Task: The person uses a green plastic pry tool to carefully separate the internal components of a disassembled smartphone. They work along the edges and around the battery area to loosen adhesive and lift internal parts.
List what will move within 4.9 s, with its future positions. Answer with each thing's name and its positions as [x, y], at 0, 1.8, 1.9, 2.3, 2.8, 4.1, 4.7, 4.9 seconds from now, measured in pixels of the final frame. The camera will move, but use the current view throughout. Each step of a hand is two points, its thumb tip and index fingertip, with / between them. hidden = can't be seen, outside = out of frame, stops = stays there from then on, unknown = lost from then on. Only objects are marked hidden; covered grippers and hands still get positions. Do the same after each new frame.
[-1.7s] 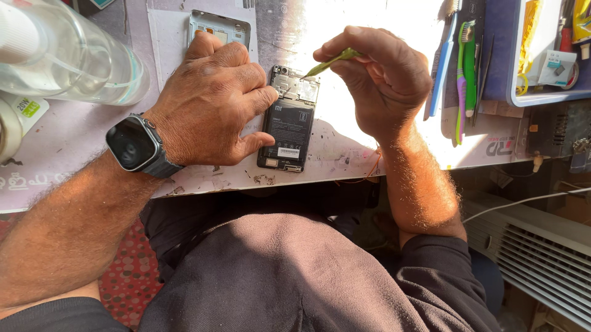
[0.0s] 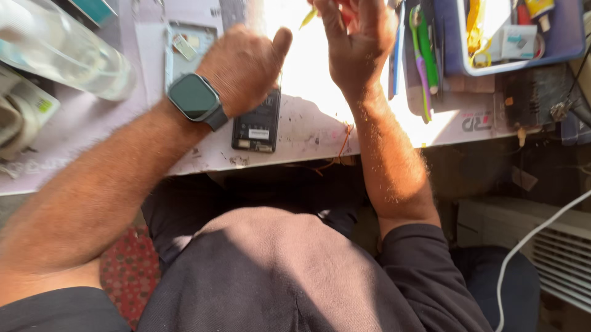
green precision screwdriver (pry tool): [312, 13] hidden [307, 32] [312, 28] [306, 25] [305, 26] stops
left hand: [278, 61]/[274, 34] [218, 76]/[219, 67] [241, 89]/[240, 71] [252, 94]/[251, 59] stops

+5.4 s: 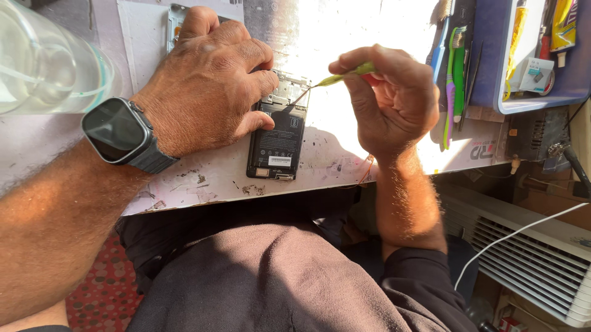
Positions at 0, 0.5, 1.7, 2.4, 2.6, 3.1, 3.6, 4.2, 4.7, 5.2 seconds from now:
green precision screwdriver (pry tool): [349, 74] [348, 88] [353, 78] [358, 75] [355, 77] [357, 75] [355, 76] [352, 74] [353, 72] [354, 66]
right hand: [346, 77]/[371, 53] [337, 85]/[348, 65] [344, 82]/[357, 66] [351, 79]/[363, 64] [350, 80]/[362, 64] [349, 80]/[360, 60] [347, 79]/[359, 60] [346, 80]/[358, 57] [344, 81]/[356, 56] [351, 71]/[367, 42]

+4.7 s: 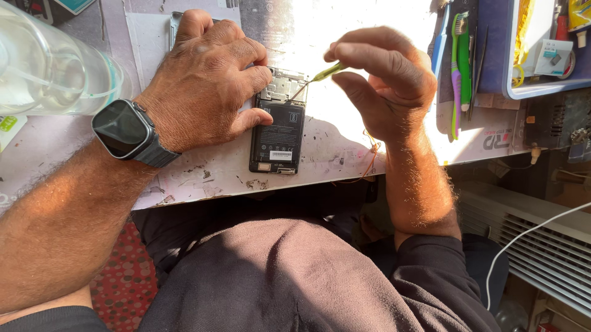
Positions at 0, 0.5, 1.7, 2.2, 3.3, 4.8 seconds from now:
green precision screwdriver (pry tool): [338, 67] [339, 62] [358, 57] [326, 52] [305, 60] [293, 79]
left hand: [268, 124]/[266, 78] [269, 123]/[266, 80] [202, 87]/[200, 94] [260, 107]/[241, 67] [269, 117]/[256, 81] [271, 117]/[259, 81]
right hand: [331, 77]/[338, 52] [338, 67]/[346, 37] [369, 57]/[406, 18] [332, 45]/[358, 20] [315, 70]/[335, 29] [304, 89]/[308, 63]

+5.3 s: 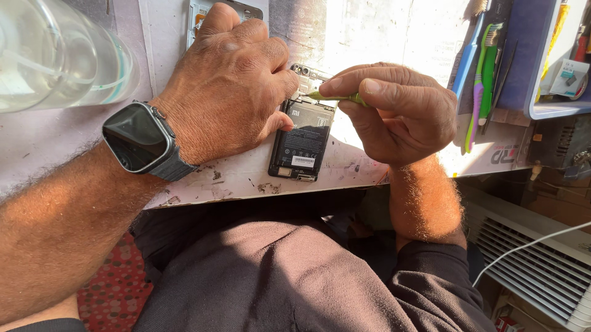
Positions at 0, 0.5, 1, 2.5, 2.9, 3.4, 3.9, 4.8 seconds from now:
right hand: [343, 104]/[365, 81] [332, 103]/[351, 83] [331, 106]/[339, 92] [331, 100]/[339, 81] [333, 99]/[341, 78] [333, 104]/[340, 83] [335, 96]/[339, 79] [336, 102]/[340, 89]

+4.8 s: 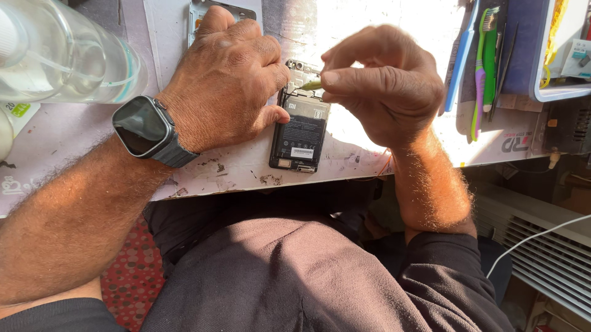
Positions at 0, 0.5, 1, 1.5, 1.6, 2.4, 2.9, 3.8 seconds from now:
green precision screwdriver (pry tool): [319, 85] [323, 83] [325, 81] [321, 85] [323, 85] [326, 79] [328, 70] [376, 60]
left hand: [287, 122]/[279, 79] [288, 122]/[281, 78] [287, 123]/[282, 79] [288, 124]/[281, 80] [288, 124]/[281, 80] [288, 124]/[281, 80] [283, 118]/[282, 78] [226, 77]/[224, 88]
right hand: [325, 92]/[325, 78] [320, 95]/[324, 74] [325, 89]/[323, 78] [323, 96]/[322, 80] [323, 94]/[324, 77] [322, 92]/[323, 71] [329, 72]/[329, 47] [395, 54]/[420, 27]

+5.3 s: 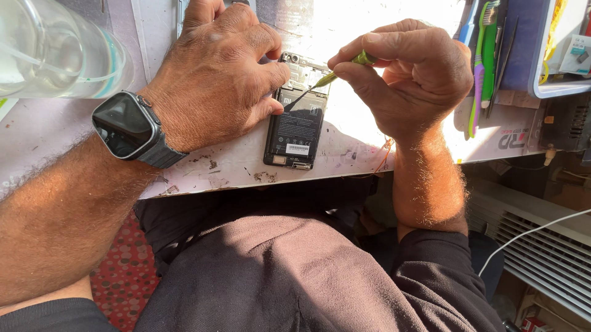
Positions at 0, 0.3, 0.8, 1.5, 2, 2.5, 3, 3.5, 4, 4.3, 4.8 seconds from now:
green precision screwdriver (pry tool): [345, 68] [343, 69] [334, 82] stops
right hand: [343, 68]/[368, 38] [338, 70]/[362, 44] [330, 84]/[346, 65] [329, 96]/[334, 74] [334, 88]/[340, 71] [334, 88]/[339, 69] [335, 83]/[339, 63] [334, 86]/[338, 65] [334, 86]/[340, 70] [333, 85]/[340, 68] [335, 87]/[336, 73]

